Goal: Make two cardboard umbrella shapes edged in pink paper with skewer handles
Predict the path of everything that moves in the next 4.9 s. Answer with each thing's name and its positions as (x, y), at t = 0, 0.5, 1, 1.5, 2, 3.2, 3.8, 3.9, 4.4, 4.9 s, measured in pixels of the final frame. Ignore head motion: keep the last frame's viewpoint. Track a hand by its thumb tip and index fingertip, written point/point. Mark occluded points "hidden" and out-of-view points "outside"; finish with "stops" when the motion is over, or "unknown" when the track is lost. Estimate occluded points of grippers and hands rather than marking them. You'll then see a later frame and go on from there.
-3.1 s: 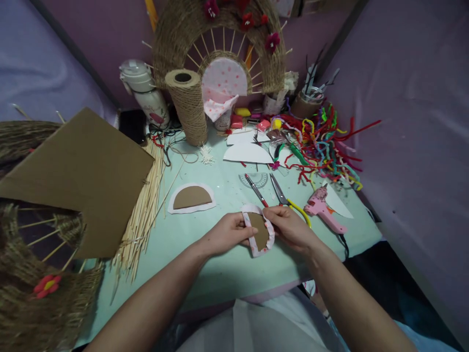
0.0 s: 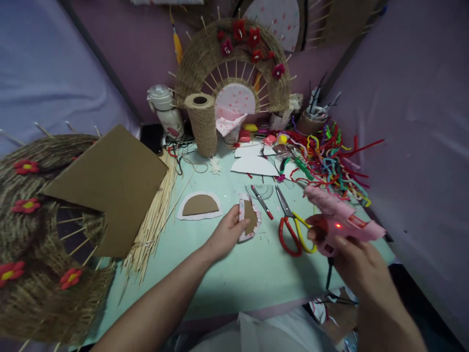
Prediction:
small cardboard semicircle with pink dotted paper: (250, 217) (247, 213) (245, 212) (243, 210) stops
pink hot glue gun: (341, 220) (275, 235) (281, 236) (285, 239) (273, 239) (275, 238) stops
right hand: (327, 231)/(309, 224) (266, 241)/(259, 227) (272, 243)/(264, 225) (277, 242)/(268, 228) (268, 243)/(264, 242) (265, 242)/(264, 241) (265, 242)/(266, 245) (266, 242)/(266, 244) (267, 240)/(266, 237) (269, 240)/(267, 239)

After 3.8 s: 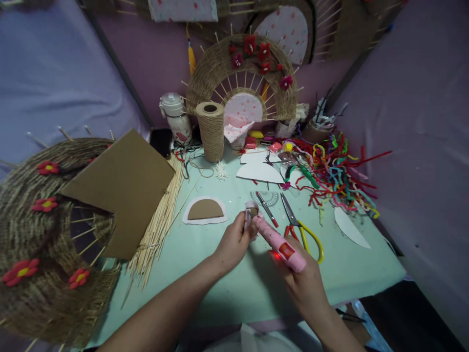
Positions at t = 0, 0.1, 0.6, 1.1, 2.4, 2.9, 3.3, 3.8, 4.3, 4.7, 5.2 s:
small cardboard semicircle with pink dotted paper: (251, 215) (252, 215) (251, 215) (251, 215) (250, 215) (250, 215) (249, 215) (255, 223) (258, 226) (269, 236) (263, 230)
pink hot glue gun: (282, 246) (282, 247) (284, 245) (283, 245) (281, 246) (281, 246) (283, 248) (340, 233) (344, 239) (346, 244) (346, 244)
left hand: (255, 225)/(256, 221) (256, 225)/(256, 222) (255, 224)/(255, 222) (255, 224)/(257, 216) (250, 224)/(251, 213) (250, 223)/(251, 211) (251, 223)/(251, 216) (262, 223)/(258, 214) (264, 225)/(260, 217) (271, 241)/(272, 235) (266, 234)/(267, 227)
right hand: (272, 250)/(272, 253) (273, 251)/(273, 253) (274, 248)/(272, 245) (275, 249)/(274, 248) (278, 250)/(278, 252) (279, 249)/(280, 254) (278, 252)/(277, 256) (334, 241)/(336, 238) (345, 246)/(357, 239) (275, 210)/(271, 223) (279, 197)/(266, 205)

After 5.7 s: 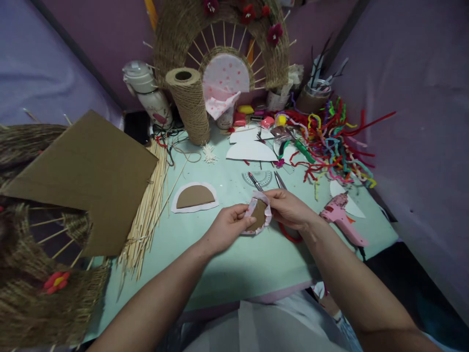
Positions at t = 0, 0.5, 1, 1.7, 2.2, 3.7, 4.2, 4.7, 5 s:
small cardboard semicircle with pink dotted paper: (257, 214) (253, 216) (258, 226) (256, 222) (253, 216) (253, 213) (251, 211) (250, 209) (258, 221)
left hand: (261, 218)/(262, 213) (258, 216)/(258, 210) (263, 229)/(261, 231) (259, 222)/(260, 220) (258, 215)/(259, 211) (257, 213)/(256, 207) (254, 210)/(252, 203) (252, 208)/(250, 201) (259, 220)/(263, 213)
right hand: (258, 199)/(256, 208) (257, 201)/(253, 205) (254, 201)/(256, 214) (262, 191)/(255, 206) (262, 188)/(255, 205) (264, 191)/(255, 201) (259, 196)/(259, 208) (260, 200)/(260, 215) (260, 202)/(257, 207)

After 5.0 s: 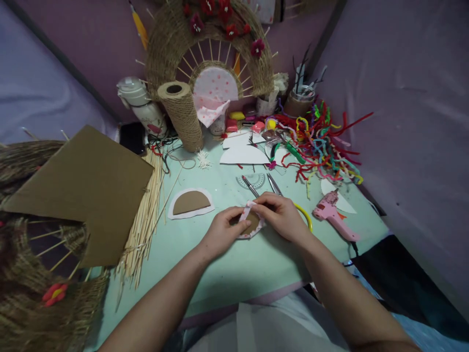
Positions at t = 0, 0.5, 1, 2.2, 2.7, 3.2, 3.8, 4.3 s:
small cardboard semicircle with pink dotted paper: (251, 222) (244, 197) (237, 207) (244, 203) (241, 207) (242, 209) (223, 198) (225, 198)
scissors with red and yellow handles: (283, 200) (283, 200) (283, 200) (283, 200) (283, 200) (283, 200) (284, 205) (285, 216)
left hand: (252, 221)/(256, 214) (238, 205)/(240, 193) (238, 203)/(244, 203) (237, 201)/(244, 201) (246, 210)/(246, 208) (247, 210)/(248, 209) (233, 201)/(229, 197) (229, 198)/(228, 194)
right hand: (252, 204)/(250, 209) (259, 196)/(259, 198) (254, 205)/(255, 207) (256, 210)/(259, 211) (245, 219)/(252, 218) (255, 213)/(256, 218) (291, 219)/(296, 223) (289, 234)/(291, 214)

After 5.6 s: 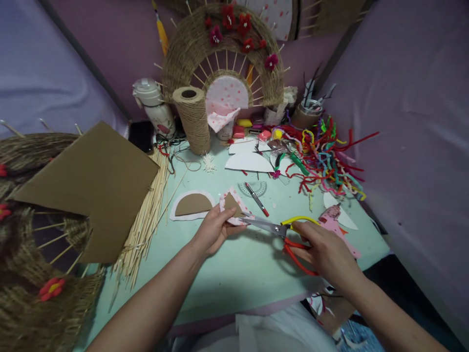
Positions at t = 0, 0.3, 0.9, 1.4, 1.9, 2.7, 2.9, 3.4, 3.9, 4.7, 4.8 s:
small cardboard semicircle with pink dotted paper: (234, 206) (235, 207) (233, 204) (235, 205) (243, 215) (239, 224) (244, 220) (254, 219) (249, 233) (236, 203) (231, 200)
scissors with red and yellow handles: (282, 231) (283, 232) (286, 204) stops
left hand: (238, 208)/(239, 204) (240, 210)/(240, 203) (236, 206)/(236, 199) (236, 208)/(235, 202) (246, 216)/(248, 211) (238, 207)/(238, 211) (235, 205)/(244, 207) (245, 213)/(253, 213) (249, 217)/(253, 225) (220, 195)/(233, 199) (222, 196)/(229, 197)
right hand: (286, 243)/(290, 233) (288, 243)/(293, 238) (287, 218)/(293, 213) (288, 215)/(289, 209) (257, 217)/(264, 232) (240, 239)/(243, 237) (236, 235)/(236, 224) (277, 205)/(267, 209) (257, 216)/(257, 223) (247, 192)/(248, 198) (243, 189)/(244, 195)

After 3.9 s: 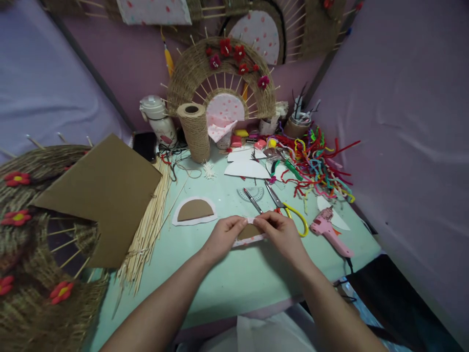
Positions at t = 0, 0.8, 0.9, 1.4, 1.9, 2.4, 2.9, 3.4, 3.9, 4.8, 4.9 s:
small cardboard semicircle with pink dotted paper: (249, 233) (236, 206) (232, 203) (220, 192) (231, 186) (226, 186) (227, 189) (235, 185) (223, 192) (227, 191) (227, 191)
cardboard semicircle with wide pale paper border: (195, 210) (195, 210) (195, 210) (195, 210) (195, 210) (195, 210) (195, 210) (195, 210) (197, 214) (253, 259) (262, 272)
left hand: (248, 219)/(252, 227) (221, 199)/(233, 203) (223, 199)/(230, 201) (208, 188)/(216, 192) (212, 183)/(226, 187) (212, 187)/(212, 189) (218, 190)/(217, 188) (193, 182)/(185, 175) (189, 216)/(181, 200) (249, 266)/(251, 234) (261, 271)/(266, 243)
right hand: (256, 218)/(256, 225) (246, 196)/(246, 201) (242, 193)/(243, 199) (240, 169)/(227, 180) (238, 182)/(240, 187) (240, 180)/(236, 182) (235, 186)/(232, 190) (244, 179)/(240, 181) (232, 194)/(230, 187) (261, 243)/(253, 237) (268, 255)/(258, 251)

